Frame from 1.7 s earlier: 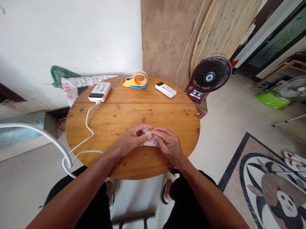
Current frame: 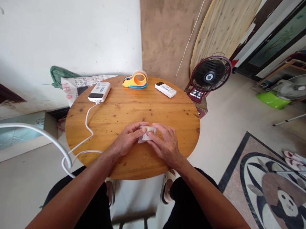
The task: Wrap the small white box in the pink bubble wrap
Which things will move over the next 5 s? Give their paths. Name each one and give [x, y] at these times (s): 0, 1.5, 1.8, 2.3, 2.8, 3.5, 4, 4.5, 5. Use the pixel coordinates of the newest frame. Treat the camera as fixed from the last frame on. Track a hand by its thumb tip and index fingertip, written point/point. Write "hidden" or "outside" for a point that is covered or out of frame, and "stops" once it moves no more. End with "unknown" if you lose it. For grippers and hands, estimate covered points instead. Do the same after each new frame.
left hand: [147, 129]/[150, 125] [148, 132]/[151, 127] [148, 132]/[151, 128] [147, 130]/[151, 128] [152, 137]/[153, 129] stops
right hand: [151, 141]/[148, 135] [150, 143]/[153, 127] [150, 143]/[152, 127] [149, 144]/[150, 128] [148, 144]/[151, 126] [148, 144]/[151, 128] [149, 144]/[154, 128] [150, 144]/[157, 124] [150, 144]/[155, 126]

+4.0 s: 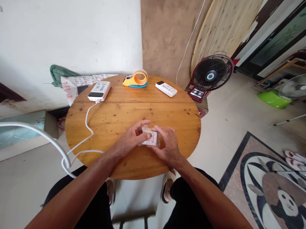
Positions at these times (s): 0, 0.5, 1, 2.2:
left hand: [152, 134]/[151, 122] [152, 134]/[149, 120] [152, 135]/[151, 122] [144, 127]/[144, 120]
right hand: [149, 144]/[154, 128] [151, 144]/[157, 124] [151, 143]/[155, 126] [154, 138]/[157, 123]

